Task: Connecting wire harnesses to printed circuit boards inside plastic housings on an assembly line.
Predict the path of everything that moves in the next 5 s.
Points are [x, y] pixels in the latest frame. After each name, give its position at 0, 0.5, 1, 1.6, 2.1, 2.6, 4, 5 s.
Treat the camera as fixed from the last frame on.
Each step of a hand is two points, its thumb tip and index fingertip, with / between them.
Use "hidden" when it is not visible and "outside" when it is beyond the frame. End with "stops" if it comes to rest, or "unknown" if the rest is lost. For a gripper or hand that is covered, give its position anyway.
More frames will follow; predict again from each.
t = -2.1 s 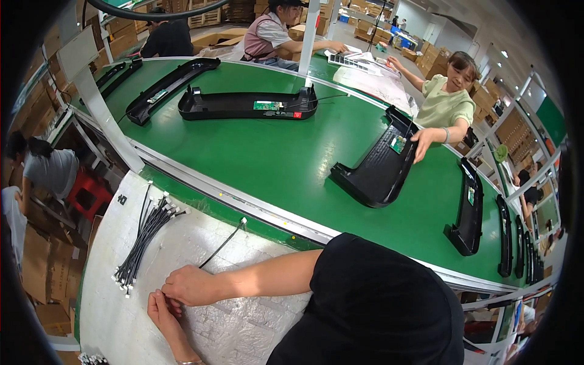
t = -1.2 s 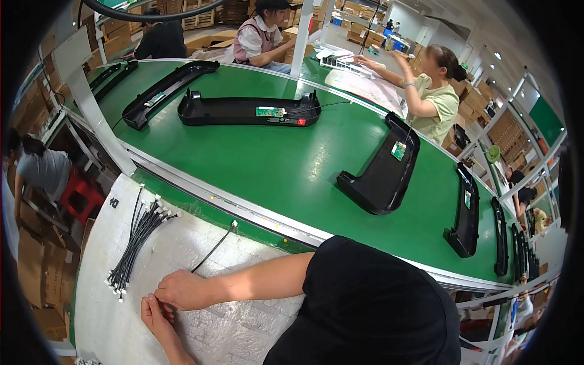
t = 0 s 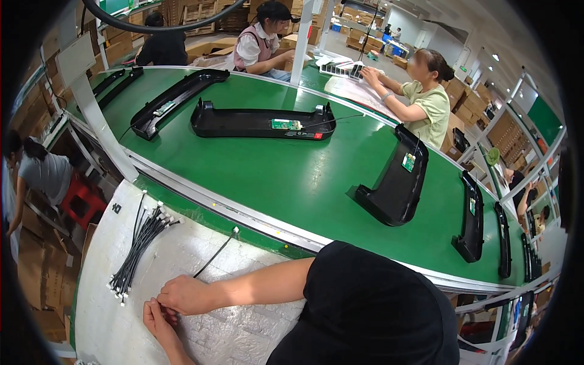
left hand: [149, 297]/[162, 310] [150, 297]/[162, 309] [157, 297]/[163, 304] [158, 297]/[161, 304] [155, 299]/[161, 306] [151, 299]/[160, 305] [286, 316]/[286, 304] [242, 303]/[217, 277]

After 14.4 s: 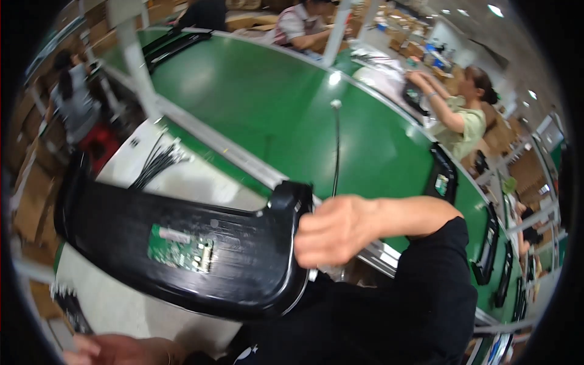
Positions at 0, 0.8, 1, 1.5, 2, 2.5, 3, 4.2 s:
black cable with white connectors: [337, 169] [203, 226] [200, 230] [193, 210] [186, 211] [196, 187] [277, 128] [353, 136]
black plastic housing with circuit board: [182, 248] [154, 271] [154, 271] [162, 259] [165, 261] [161, 254] [195, 155] [285, 122]
left hand: outside [186, 229]/[194, 229] [180, 233]/[184, 235] [169, 253]/[153, 231] [178, 270]/[150, 231] [170, 271]/[152, 232] [224, 282]/[231, 266] [182, 228]/[178, 215]
right hand: [311, 243]/[321, 242] [201, 220]/[199, 216] [197, 227]/[188, 223] [197, 222]/[197, 220] [200, 229]/[198, 226] [193, 244]/[189, 237] [252, 174]/[255, 163] [152, 206]/[148, 204]

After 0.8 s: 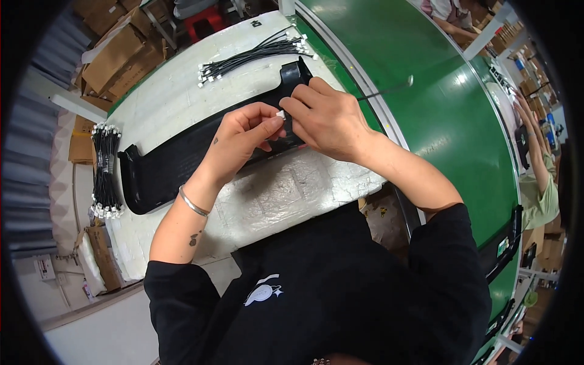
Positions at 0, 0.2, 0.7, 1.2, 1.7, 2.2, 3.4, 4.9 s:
black cable with white connectors: [360, 99] [340, 105] [312, 93] [300, 92] [323, 75] [432, 73] [482, 134] hidden
black plastic housing with circuit board: [214, 146] [214, 146] [226, 140] [229, 143] [229, 134] [322, 52] [424, 78] [424, 78]
left hand: [277, 118]/[284, 123] [265, 121]/[268, 125] [237, 138]/[232, 109] [235, 159]/[227, 109] [227, 156]/[229, 111] [279, 194]/[297, 183] [264, 120]/[266, 106] [212, 101]/[207, 98]
right hand: [297, 118]/[298, 113] [288, 124]/[281, 113] [285, 122]/[286, 120] [284, 130]/[284, 126] [269, 141]/[269, 132] [365, 107]/[374, 98] [243, 85]/[239, 82] [221, 90]/[220, 88]

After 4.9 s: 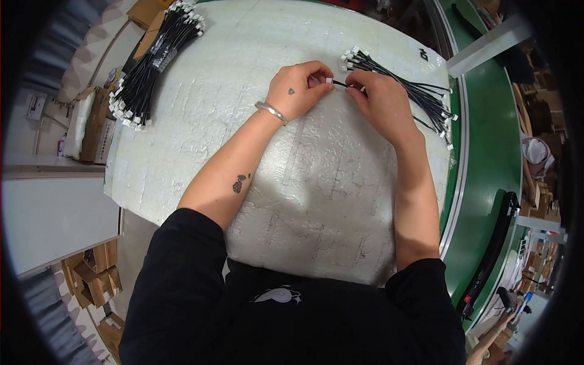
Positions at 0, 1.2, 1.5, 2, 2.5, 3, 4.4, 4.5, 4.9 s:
black cable with white connectors: [411, 116] [391, 103] [391, 103] [387, 101] [393, 103] [394, 105] [443, 117] hidden hidden
left hand: [330, 87]/[327, 77] [323, 81]/[321, 72] [324, 82]/[321, 73] [322, 79]/[319, 70] [322, 78]/[322, 68] [323, 80]/[323, 71] [330, 84]/[325, 74] [329, 84]/[325, 76] [322, 81]/[318, 79]
right hand: [353, 89]/[353, 84] [331, 80]/[334, 76] [332, 82]/[333, 77] [329, 80]/[333, 78] [331, 81]/[332, 77] [333, 84]/[333, 79] [405, 88]/[406, 79] [447, 82]/[451, 81] [470, 106]/[480, 110]

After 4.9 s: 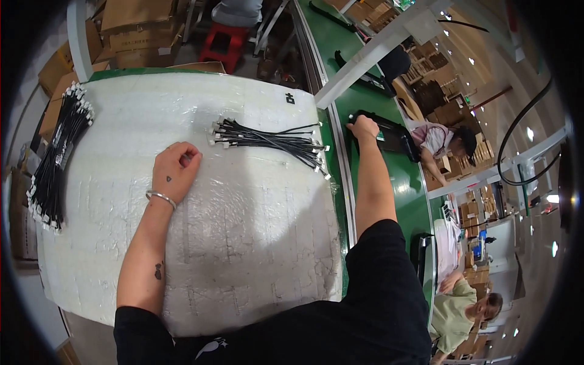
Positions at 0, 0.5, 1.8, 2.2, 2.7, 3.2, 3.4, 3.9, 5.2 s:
black cable with white connectors: hidden hidden [317, 267] [313, 250] [313, 252] [313, 253] [313, 254] [312, 258] [340, 247]
black plastic housing with circuit board: [387, 137] [412, 215] [190, 269] [194, 269] [190, 264] [189, 266] [187, 265] [184, 267] [244, 255]
left hand: [196, 156]/[193, 154] [193, 150]/[190, 141] [240, 253]/[242, 249] [199, 250]/[206, 217] [190, 275]/[202, 216] [193, 272]/[202, 227] [191, 269]/[202, 228] [191, 270]/[205, 232] [211, 291]/[233, 254]
right hand: [346, 125]/[358, 124] [420, 258]/[442, 254] [264, 259]/[263, 255] [250, 254]/[251, 252] [248, 255]/[250, 252] [251, 259]/[252, 253] [253, 259]/[253, 254] [251, 261]/[252, 256] [269, 284]/[277, 281]

